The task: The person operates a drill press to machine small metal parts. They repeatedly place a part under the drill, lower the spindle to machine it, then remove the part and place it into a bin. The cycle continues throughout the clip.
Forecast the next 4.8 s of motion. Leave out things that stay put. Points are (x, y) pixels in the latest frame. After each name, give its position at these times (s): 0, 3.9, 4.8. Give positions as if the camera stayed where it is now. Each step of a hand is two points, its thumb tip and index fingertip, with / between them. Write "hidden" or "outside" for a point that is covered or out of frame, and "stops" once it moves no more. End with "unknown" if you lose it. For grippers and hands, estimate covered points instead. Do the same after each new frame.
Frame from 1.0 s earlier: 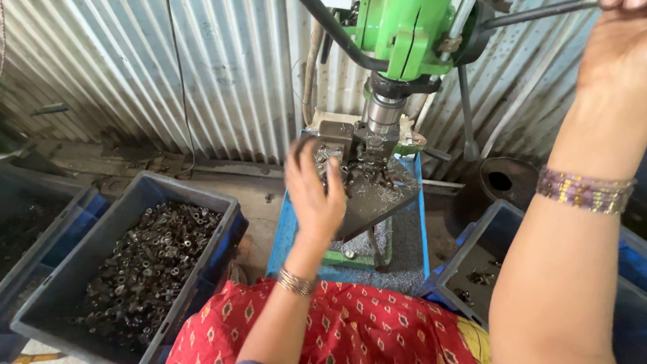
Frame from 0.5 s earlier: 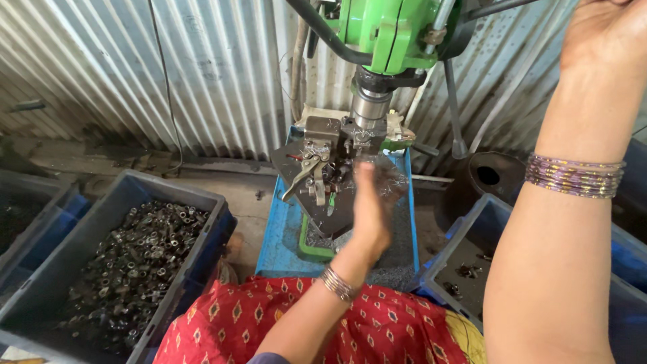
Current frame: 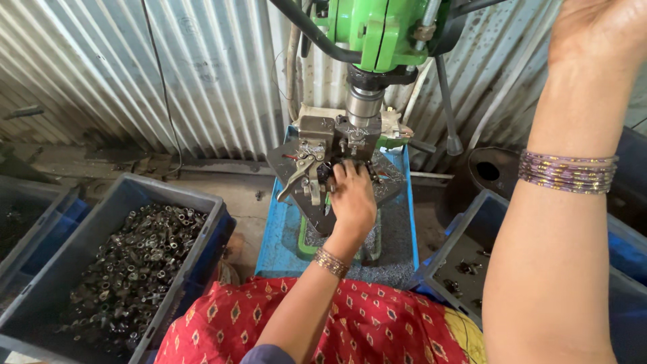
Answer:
drill press feed handle: (483, 4) (484, 8) (511, 33)
left hand: (363, 184)/(358, 168) (319, 116)/(307, 101) (316, 116)/(307, 116)
right hand: outside outside (599, 70)/(567, 92)

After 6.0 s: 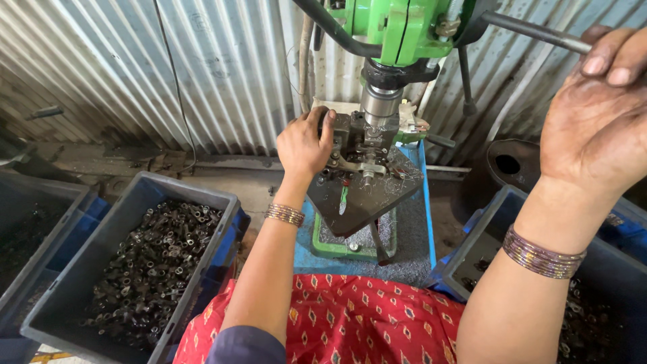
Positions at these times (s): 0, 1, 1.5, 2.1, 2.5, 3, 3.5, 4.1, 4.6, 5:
drill press feed handle: (541, 33) (536, 41) (531, 49) (528, 55) (528, 58) (510, 79) outside outside stops
metal toggle clamp lever: (350, 166) (350, 166) (350, 166) (350, 166) (350, 166) (350, 166) (324, 159) (312, 175) stops
small dark metal part: (374, 156) (374, 156) (374, 156) (374, 156) (374, 156) (374, 156) (374, 156) (448, 194) hidden hidden
small dark metal part: hidden hidden hidden hidden hidden hidden hidden hidden (360, 162) (392, 187)
left hand: (331, 112)/(323, 110) (330, 113)/(323, 112) (330, 114)/(324, 112) (329, 115)/(323, 113) (328, 115)/(323, 114) (330, 115)/(323, 111) (337, 167)/(317, 145) (443, 198)/(433, 173) (375, 180)/(374, 170) (402, 200)/(391, 194)
right hand: (638, 69)/(594, 94) (634, 86)/(586, 109) (645, 95)/(593, 116) outside/(595, 128) outside/(597, 134) (643, 155)/(582, 159) outside outside outside outside

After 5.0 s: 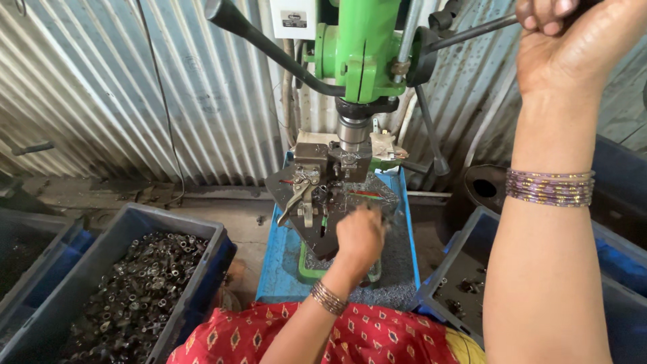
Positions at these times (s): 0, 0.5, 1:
small dark metal part: (372, 208) (353, 188) (349, 182)
left hand: (383, 221)/(372, 216) (349, 190)/(349, 179) (341, 178)/(337, 174)

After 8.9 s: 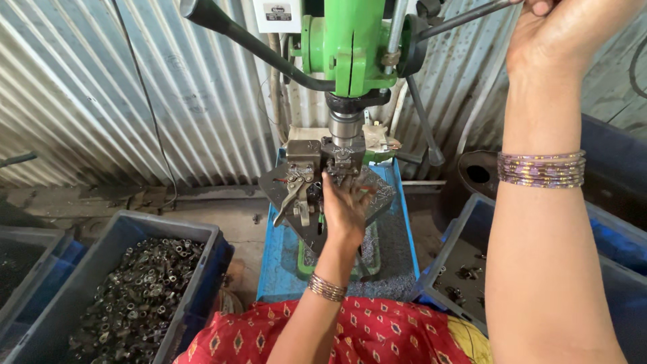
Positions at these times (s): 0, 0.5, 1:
left hand: (322, 175)/(340, 161) (374, 198)/(348, 177) (367, 205)/(356, 186)

